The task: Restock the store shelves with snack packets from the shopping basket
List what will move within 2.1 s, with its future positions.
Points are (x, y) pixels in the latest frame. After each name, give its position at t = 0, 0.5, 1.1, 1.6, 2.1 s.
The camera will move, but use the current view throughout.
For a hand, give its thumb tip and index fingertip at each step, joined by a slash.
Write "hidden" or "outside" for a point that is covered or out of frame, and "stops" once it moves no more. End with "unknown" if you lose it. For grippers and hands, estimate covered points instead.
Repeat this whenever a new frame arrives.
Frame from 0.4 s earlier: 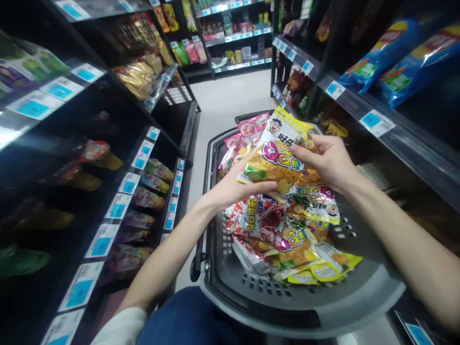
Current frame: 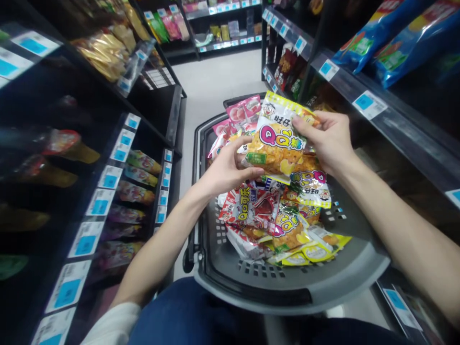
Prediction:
yellow QQ gummy candy packet: (280, 139) (278, 141) (279, 140) (284, 137) (293, 146)
left hand: (264, 173)/(259, 143) (269, 185)/(263, 148) (272, 181)/(266, 150) (263, 166)/(276, 150) (266, 176)/(291, 176)
right hand: (290, 119)/(295, 124) (288, 116)/(305, 138) (287, 121)/(295, 132) (292, 132)/(284, 117) (293, 152)/(282, 107)

